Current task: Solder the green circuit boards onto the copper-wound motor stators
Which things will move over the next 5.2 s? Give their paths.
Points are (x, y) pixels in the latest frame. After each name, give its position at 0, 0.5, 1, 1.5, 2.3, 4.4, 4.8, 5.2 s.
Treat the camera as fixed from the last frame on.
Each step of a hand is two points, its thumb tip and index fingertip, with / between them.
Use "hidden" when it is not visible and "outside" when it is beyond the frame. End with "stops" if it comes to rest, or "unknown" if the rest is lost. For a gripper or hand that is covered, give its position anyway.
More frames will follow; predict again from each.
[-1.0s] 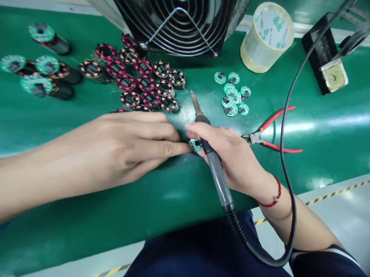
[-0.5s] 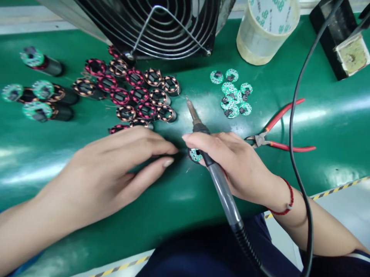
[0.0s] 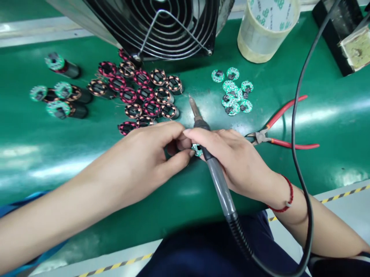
soldering iron: (213, 163) (211, 163) (212, 161) (215, 153) (213, 166) hidden hidden (213, 152)
stator with green circuit board: (197, 150) (196, 148) (196, 148) (200, 147) (199, 154) (202, 146) (203, 146) (198, 148)
left hand: (187, 147)/(183, 154) (186, 149)/(183, 152) (182, 144)/(177, 150) (194, 163)/(188, 162) (192, 148)/(193, 156) (187, 144)/(190, 153) stops
right hand: (202, 150)/(178, 134) (202, 147)/(177, 133) (205, 146)/(179, 132) (209, 149)/(182, 131) (197, 164)/(174, 152) unknown

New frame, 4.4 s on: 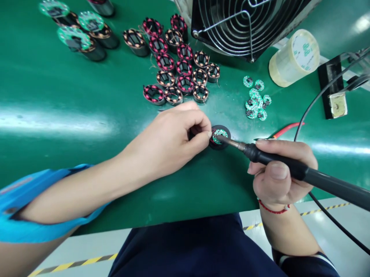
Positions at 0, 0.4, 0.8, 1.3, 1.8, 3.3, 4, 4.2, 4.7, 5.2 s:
soldering iron: hidden hidden (238, 144) (246, 150) (253, 148) (250, 153) (261, 156) (259, 156) (267, 166) (263, 161)
stator with green circuit board: (219, 137) (219, 137) (218, 137) (221, 140) (228, 138) hidden (79, 26) hidden hidden hidden
left hand: (206, 131)/(204, 141) (205, 132)/(203, 140) (205, 132)/(204, 141) (207, 134)/(206, 144) (218, 145)/(220, 140) (167, 90)/(172, 81) (106, 33)/(115, 39) (105, 30)/(116, 44) (108, 28)/(99, 17) (118, 26)/(127, 37)

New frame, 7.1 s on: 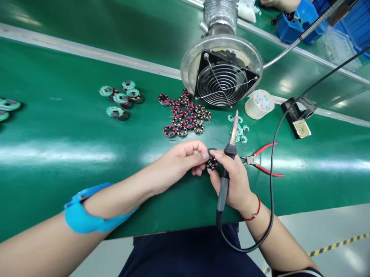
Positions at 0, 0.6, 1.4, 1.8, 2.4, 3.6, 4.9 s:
soldering iron: (227, 168) (230, 166) (230, 161) (227, 159) (247, 137) (242, 135) (239, 155)
round green circuit board: hidden hidden hidden hidden hidden (232, 140) (209, 150)
left hand: (218, 157)/(204, 161) (214, 158)/(206, 160) (200, 144)/(192, 152) (197, 142)/(192, 150) (214, 157)/(216, 158) (213, 155)/(213, 150) (209, 154)/(204, 163)
right hand: (214, 167)/(210, 151) (215, 164)/(213, 149) (217, 163)/(212, 150) (214, 160)/(214, 145) (236, 141)/(237, 124) (234, 138)/(233, 124) (213, 149)/(228, 128)

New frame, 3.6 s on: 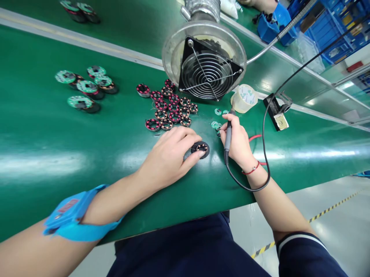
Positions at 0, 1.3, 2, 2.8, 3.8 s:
soldering iron: (230, 128) (227, 145) (220, 146) (233, 145) (212, 149)
round green circuit board: (220, 133) (198, 141) (198, 145) (215, 146) (202, 150)
left hand: (201, 148)/(201, 143) (198, 146)/(193, 156) (198, 148)/(193, 153) (198, 154)/(205, 147) (192, 148)/(192, 153)
right hand: (222, 131)/(220, 117) (202, 140)/(216, 119) (202, 147)/(202, 125) (213, 152)/(218, 129) (205, 154)/(194, 138)

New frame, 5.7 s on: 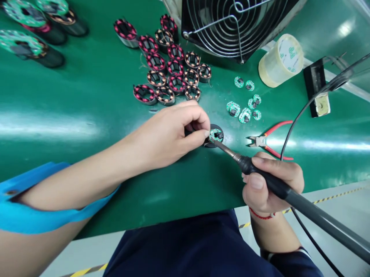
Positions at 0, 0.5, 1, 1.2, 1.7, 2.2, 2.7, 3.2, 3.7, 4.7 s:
soldering iron: (280, 189) (277, 187) (280, 182) (250, 156) (260, 171) (273, 191) (271, 196) (270, 198) (334, 148) (235, 145)
right hand: (250, 175)/(247, 162) (246, 175)/(244, 160) (243, 167)/(258, 136) (227, 142)/(218, 115) unknown

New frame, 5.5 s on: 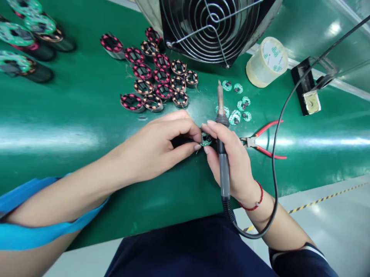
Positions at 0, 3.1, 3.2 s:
soldering iron: (223, 148) (250, 160) (245, 156)
left hand: (197, 140)/(195, 145) (191, 136)/(191, 145) (190, 135)/(191, 145)
right hand: (205, 147)/(200, 121) (222, 164)/(234, 125) (227, 148)/(218, 111)

